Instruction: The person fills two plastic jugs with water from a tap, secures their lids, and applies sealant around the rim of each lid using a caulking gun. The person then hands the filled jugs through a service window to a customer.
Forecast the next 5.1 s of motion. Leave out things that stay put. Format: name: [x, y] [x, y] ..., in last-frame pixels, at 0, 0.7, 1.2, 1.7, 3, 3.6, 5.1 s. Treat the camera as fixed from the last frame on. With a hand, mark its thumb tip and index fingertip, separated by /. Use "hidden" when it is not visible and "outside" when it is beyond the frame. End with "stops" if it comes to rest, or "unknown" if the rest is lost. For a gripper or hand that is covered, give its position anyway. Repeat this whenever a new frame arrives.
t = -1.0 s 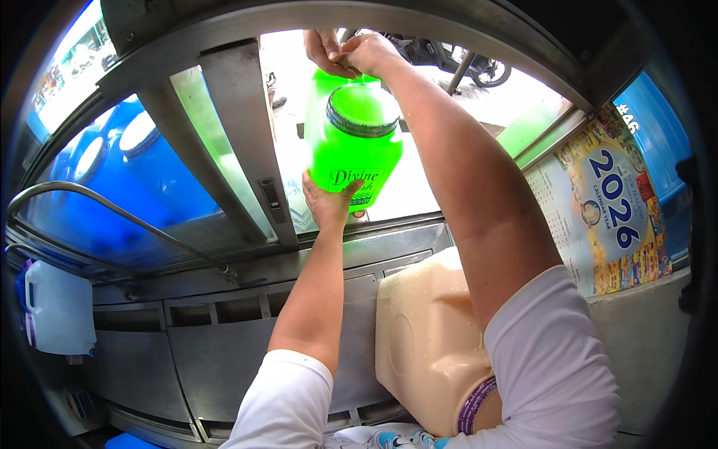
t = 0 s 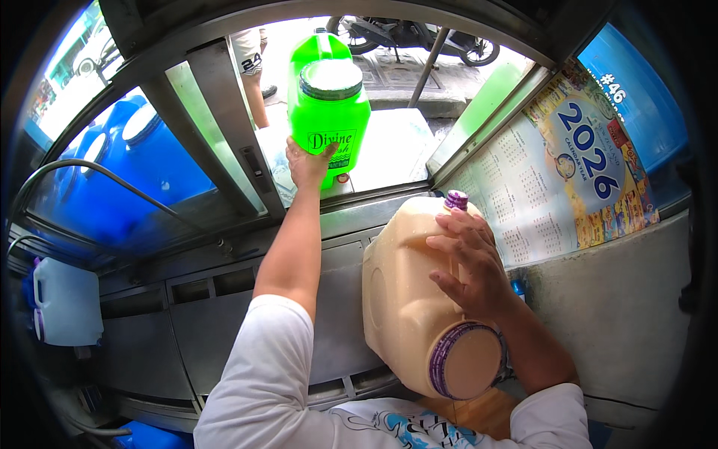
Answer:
green plastic jug: [329, 112] [337, 126] stops
beige jug with purple lid: [429, 294] [428, 289] [426, 294] [425, 284] [417, 266] [415, 255] [432, 208]
metal-framed sliding window panel: [144, 168] [191, 151] [272, 133] [306, 133] [197, 161] stops
left hand: [334, 146]/[292, 136] [312, 150]/[298, 142] [368, 157]/[345, 138] [175, 150]/[148, 156] [472, 374]/[481, 320] [466, 353]/[482, 307] [462, 300]/[463, 241]
right hand: [434, 274]/[435, 242] [438, 263]/[436, 235] [439, 263]/[437, 236] [454, 236]/[452, 214] [449, 171]/[444, 164] [442, 161]/[440, 156] [481, 213]/[475, 190]

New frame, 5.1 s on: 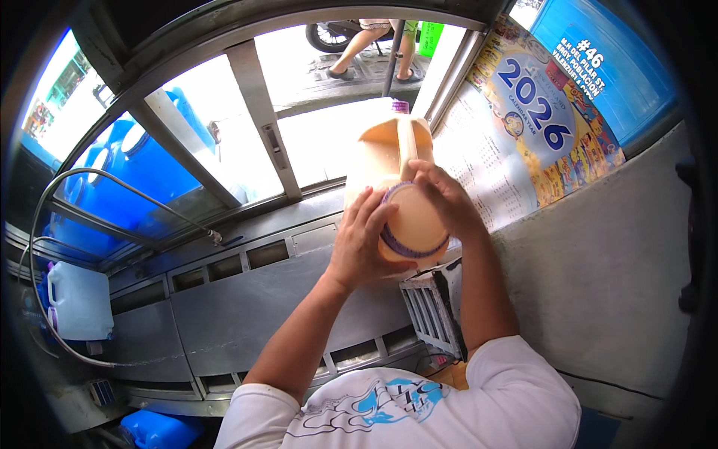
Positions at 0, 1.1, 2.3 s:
beige jug with purple lid: [393, 185] [389, 89] [389, 82]
left hand: [410, 265]/[395, 203] [399, 103]/[357, 93] [285, 192]/[260, 186]
right hand: [413, 176]/[416, 159] [381, 50]/[388, 46] [393, 59]/[407, 39]

